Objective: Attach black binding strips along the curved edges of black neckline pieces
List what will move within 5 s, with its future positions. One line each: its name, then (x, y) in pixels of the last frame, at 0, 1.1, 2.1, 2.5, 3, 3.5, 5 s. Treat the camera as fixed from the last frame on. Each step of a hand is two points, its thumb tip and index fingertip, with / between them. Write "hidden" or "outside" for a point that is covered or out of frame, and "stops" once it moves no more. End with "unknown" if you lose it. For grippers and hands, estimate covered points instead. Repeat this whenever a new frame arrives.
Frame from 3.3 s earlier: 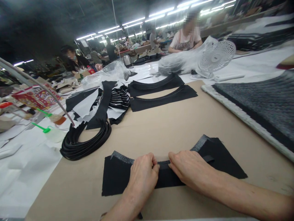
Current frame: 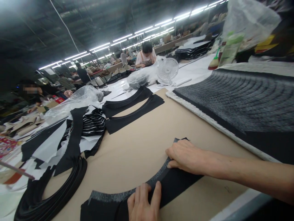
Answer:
black binding strip: (142, 194) (147, 188) (147, 189) (146, 189) (146, 192) (148, 188) (143, 189)
left hand: (151, 194)/(160, 180) (168, 179)/(170, 166) (167, 178)/(171, 166) (168, 179)/(171, 166) (168, 178)/(171, 165) (173, 183)/(171, 167) (106, 203)/(109, 195)
right hand: (170, 165)/(175, 161) (179, 149)/(179, 150) (180, 146)/(180, 144) (179, 146)/(178, 144) (188, 150)/(176, 151) unknown

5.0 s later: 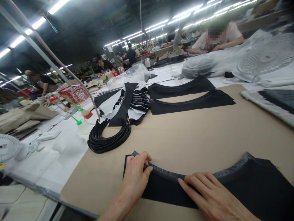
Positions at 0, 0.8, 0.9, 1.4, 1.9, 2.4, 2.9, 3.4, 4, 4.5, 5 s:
black binding strip: (191, 182) (192, 181) (192, 182) (193, 182) (189, 181) (186, 180) (185, 179) (184, 179) (185, 181) (191, 184) (188, 183)
black neckline piece with gray edge: (191, 194) (191, 194) (191, 194) (191, 194) (191, 194) (191, 194) (191, 194) (191, 194) (191, 194) (188, 189) (187, 189)
left hand: (148, 168)/(151, 164) (146, 169)/(149, 163) (146, 169)/(149, 162) (142, 166)/(143, 160) (135, 161)/(138, 155) (135, 161)/(137, 155) (135, 161)/(135, 154) (134, 162)/(140, 159) (131, 167)/(138, 161) (140, 165)/(147, 157) (139, 166)/(143, 160)
right hand: (199, 193)/(179, 183) (203, 193)/(180, 184) (202, 193)/(180, 183) (165, 183)/(154, 175) (164, 181)/(155, 173) (167, 178)/(154, 173) (166, 176)/(154, 173) (169, 176)/(154, 172) (174, 182)/(155, 177) (160, 173)/(152, 166) (148, 168)/(146, 159)

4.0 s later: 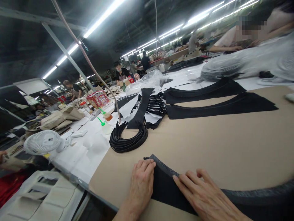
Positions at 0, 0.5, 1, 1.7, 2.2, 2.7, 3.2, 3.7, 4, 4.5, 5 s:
black binding strip: (213, 193) (219, 199) (216, 197) (213, 196) (212, 199) (211, 197) (210, 195) stops
black neckline piece with gray edge: (211, 205) (216, 208) (214, 207) (212, 206) (212, 209) (211, 206) stops
left hand: (150, 169)/(157, 165) (159, 169)/(166, 162) (159, 170)/(163, 164) (159, 165)/(164, 169) (152, 168)/(164, 169) (150, 161)/(158, 155) (151, 161)/(155, 162) (153, 161)/(156, 163) (152, 162)/(157, 164) (150, 163)/(156, 163) (150, 161)/(155, 161)
right hand: (199, 192)/(177, 183) (181, 180)/(172, 172) (168, 173)/(164, 164) (169, 171)/(164, 171) (172, 178)/(165, 177) (161, 169)/(160, 165) (160, 168)/(158, 165) (161, 169)/(157, 167) (163, 171)/(157, 166) stops

